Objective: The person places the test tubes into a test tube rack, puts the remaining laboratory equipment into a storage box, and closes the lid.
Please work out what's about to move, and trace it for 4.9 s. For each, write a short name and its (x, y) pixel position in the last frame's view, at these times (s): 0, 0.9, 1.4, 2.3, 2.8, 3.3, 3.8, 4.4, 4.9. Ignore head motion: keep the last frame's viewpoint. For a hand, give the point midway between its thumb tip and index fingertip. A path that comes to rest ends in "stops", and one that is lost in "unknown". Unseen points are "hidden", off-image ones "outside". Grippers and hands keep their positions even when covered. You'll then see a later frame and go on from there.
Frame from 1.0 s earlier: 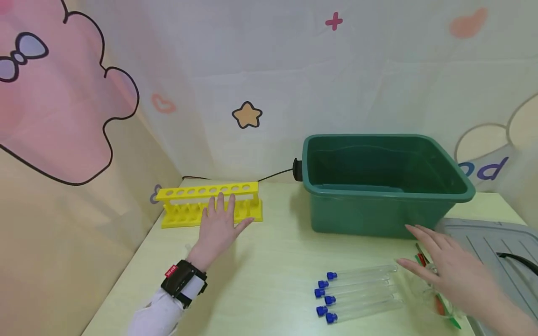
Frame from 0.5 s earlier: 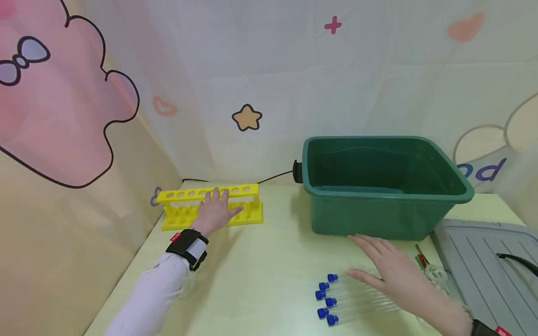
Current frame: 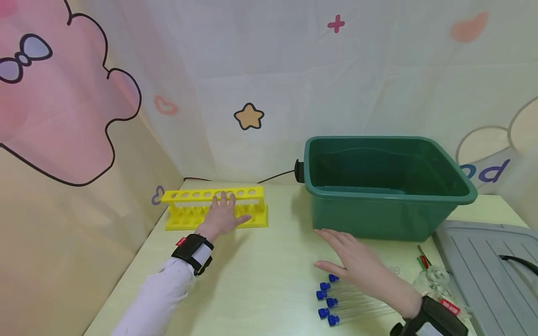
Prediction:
yellow test tube rack: (215, 207) (237, 221) (244, 228) (267, 243) (280, 243) (293, 246) (305, 247) (311, 247) (312, 247)
left hand: (248, 203) (268, 220) (225, 206) (233, 217) (244, 222) (254, 226) (264, 227) stops
right hand: (316, 242) (280, 224) (286, 230) (317, 235) (330, 233) (346, 231) (358, 231) (366, 231) (361, 242)

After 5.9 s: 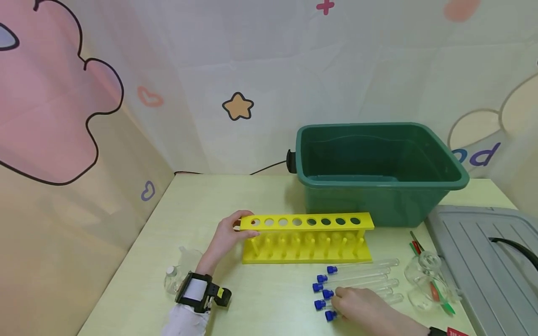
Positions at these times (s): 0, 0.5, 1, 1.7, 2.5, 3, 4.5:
clear test tube with blue cap: (365, 306) (365, 307) (368, 307) (351, 251) (282, 211) (258, 202) (256, 225)
right hand: (339, 307) (333, 313) (334, 314) (336, 244) (287, 196) (263, 186) (258, 202)

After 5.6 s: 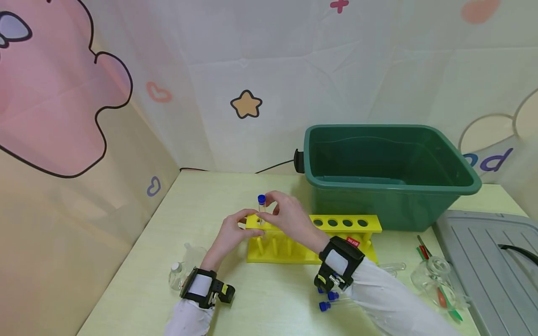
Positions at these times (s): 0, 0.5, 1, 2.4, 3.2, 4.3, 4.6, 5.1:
clear test tube with blue cap: (346, 302) (346, 302) (346, 302) (346, 302) (346, 302) (346, 302) (374, 301) (375, 300)
right hand: (265, 204) (271, 200) (278, 204) (314, 259) (334, 291) (343, 294) stops

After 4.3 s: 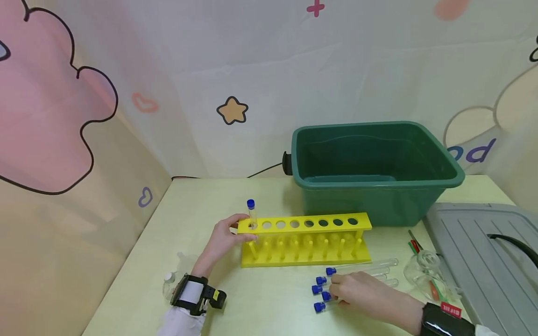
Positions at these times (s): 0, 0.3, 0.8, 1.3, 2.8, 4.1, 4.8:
clear test tube with blue cap: (354, 300) (355, 300) (355, 301) (354, 301) (317, 213) (271, 205) (267, 218)
right hand: (337, 294) (338, 295) (339, 297) (340, 299) (321, 207) (276, 196) (270, 203)

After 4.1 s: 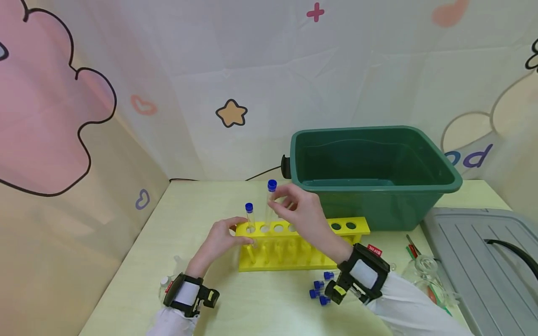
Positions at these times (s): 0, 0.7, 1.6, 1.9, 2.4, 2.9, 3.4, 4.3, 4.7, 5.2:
clear test tube with blue cap: (269, 208) (265, 221) (266, 234) stops
right hand: (275, 199) (269, 206) (269, 218) (269, 218) (272, 218) (286, 217) (301, 241) (331, 282) (339, 289) (341, 293)

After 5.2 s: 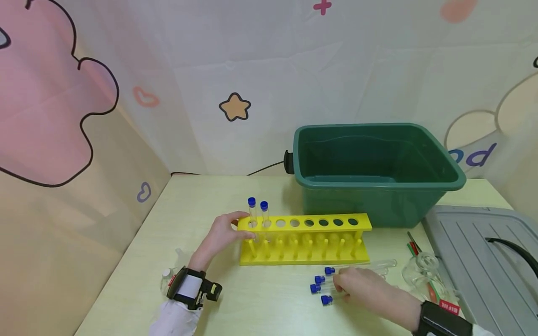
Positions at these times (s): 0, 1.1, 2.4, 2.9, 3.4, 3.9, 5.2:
clear test tube with blue cap: (360, 291) (346, 284) (316, 230) (297, 210) (284, 208) (280, 215) (281, 228)
right hand: (342, 289) (332, 283) (314, 222) (303, 204) (290, 196) (284, 200) (285, 210)

